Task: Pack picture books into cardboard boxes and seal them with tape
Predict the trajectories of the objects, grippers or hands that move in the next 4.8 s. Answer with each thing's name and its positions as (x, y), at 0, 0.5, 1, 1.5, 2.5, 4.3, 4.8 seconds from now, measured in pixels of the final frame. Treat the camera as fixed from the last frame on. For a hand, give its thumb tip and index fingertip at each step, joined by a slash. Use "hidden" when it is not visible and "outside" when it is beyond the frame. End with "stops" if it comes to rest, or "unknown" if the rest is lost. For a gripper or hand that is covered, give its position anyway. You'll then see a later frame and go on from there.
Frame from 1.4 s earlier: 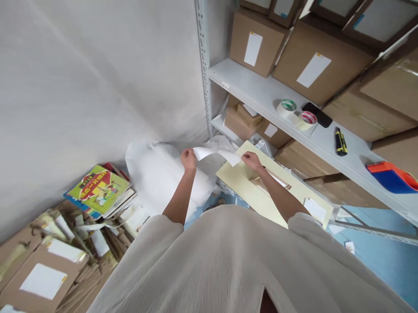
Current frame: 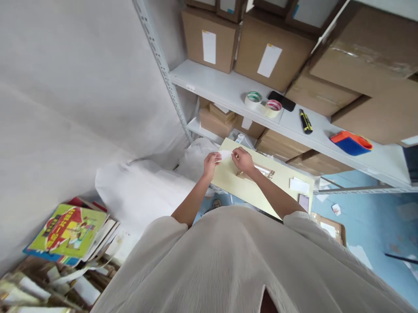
white adhesive label: (225, 156) (258, 153) (258, 169) (256, 171) (255, 171) (343, 293) (329, 298)
small taped cardboard box: (259, 171) (259, 171) (259, 171) (259, 171) (258, 171) (359, 304) (342, 305)
left hand: (216, 153)/(217, 155) (250, 154)/(246, 153) (248, 166)/(247, 166) (246, 169)/(248, 166) (243, 171)/(241, 163) (330, 272)/(333, 271) (323, 278)/(324, 272)
right hand: (233, 154)/(232, 156) (268, 159)/(270, 164) (265, 175)/(266, 179) (264, 177)/(264, 178) unknown

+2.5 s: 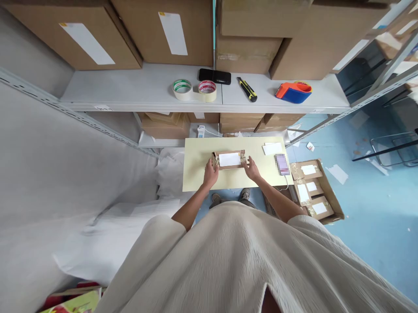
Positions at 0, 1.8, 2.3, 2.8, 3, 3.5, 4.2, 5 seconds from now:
white adhesive label: (229, 159) (351, 216) (341, 222) (333, 217) (332, 213) (325, 213) (330, 209) (351, 204)
small taped cardboard box: (229, 160) (349, 217) (339, 222) (332, 217) (331, 213) (326, 212) (330, 209) (354, 204)
left hand: (218, 165)/(213, 158) (321, 205)/(323, 202) (319, 211)/(318, 205) (310, 215)/(307, 207) (306, 212)/(303, 203) unknown

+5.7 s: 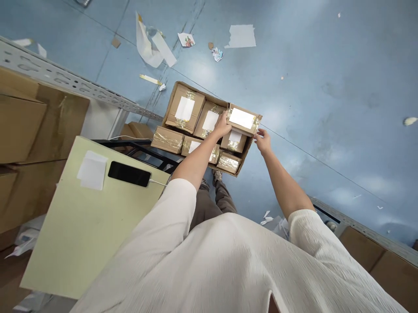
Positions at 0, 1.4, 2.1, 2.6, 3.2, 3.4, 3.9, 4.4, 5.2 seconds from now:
white adhesive label: (242, 118) (241, 130) stops
small taped cardboard box: (244, 120) (230, 146) stops
right hand: (255, 134)/(256, 129) (147, 191)/(145, 187) (140, 228)/(139, 227) (139, 284)/(140, 282) outside outside outside outside outside

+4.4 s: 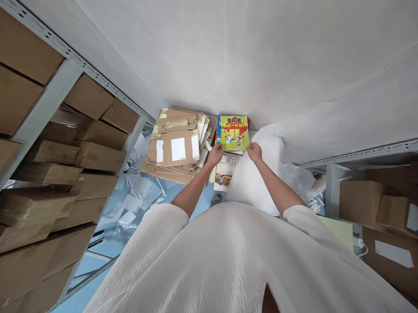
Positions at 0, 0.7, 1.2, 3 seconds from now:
green picture book: (234, 133) (241, 153) (289, 204) (315, 284)
left hand: (223, 150)/(223, 145) (226, 166)/(226, 162) (263, 198)/(267, 196) (297, 271)/(302, 269)
right hand: (247, 147)/(247, 144) (250, 169)/(251, 167) (284, 222)/(284, 221) (302, 289)/(302, 288)

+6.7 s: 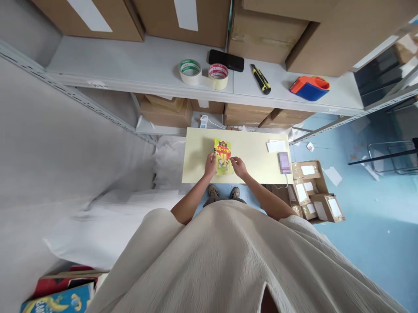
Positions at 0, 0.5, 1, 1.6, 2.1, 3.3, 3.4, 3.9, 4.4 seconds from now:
green picture book: (223, 156) (217, 158) (211, 152) (202, 145) (200, 144) (204, 145) stops
orange and blue tape dispenser: (310, 88) (310, 88) (310, 88) (310, 88) (310, 88) (308, 112) (297, 127) (276, 162) (284, 165)
left hand: (215, 155)/(215, 153) (212, 169)/(213, 164) (209, 175)/(206, 161) (206, 171)/(197, 154) (203, 172)/(200, 154) (242, 170)/(237, 157) (243, 171)/(239, 158) (240, 179)/(236, 169) (236, 186)/(230, 177)
right hand: (231, 159)/(228, 160) (229, 170)/(226, 167) (223, 175)/(219, 164) (213, 170)/(209, 157) (248, 156)/(246, 148) (299, 124)/(298, 116) (289, 137)/(289, 132) (268, 166)/(268, 166) (266, 165)/(266, 161)

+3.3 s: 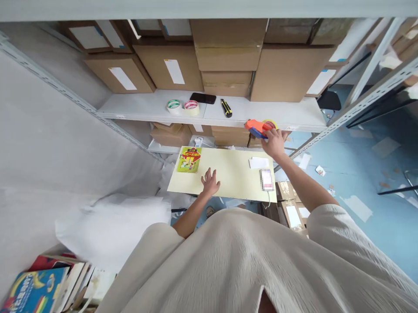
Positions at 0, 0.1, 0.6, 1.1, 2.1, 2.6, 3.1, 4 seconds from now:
orange and blue tape dispenser: (260, 129) (255, 142) (251, 177) stops
thin white foam sheet: hidden hidden hidden hidden (131, 228) (127, 230) (124, 230) (112, 238)
left hand: (218, 183)/(216, 171) (219, 183)/(217, 172) (216, 192)/(215, 182) (212, 198)/(209, 189) (149, 248)/(143, 241) (146, 260)/(141, 253) (144, 262)/(142, 255) (142, 256)/(134, 249)
right hand: (261, 139)/(262, 134) (256, 152)/(257, 147) (249, 182)/(250, 183) (243, 179)/(245, 177) (169, 216)/(167, 217) (149, 230)/(150, 225) (145, 232)/(147, 227) (134, 225)/(134, 225)

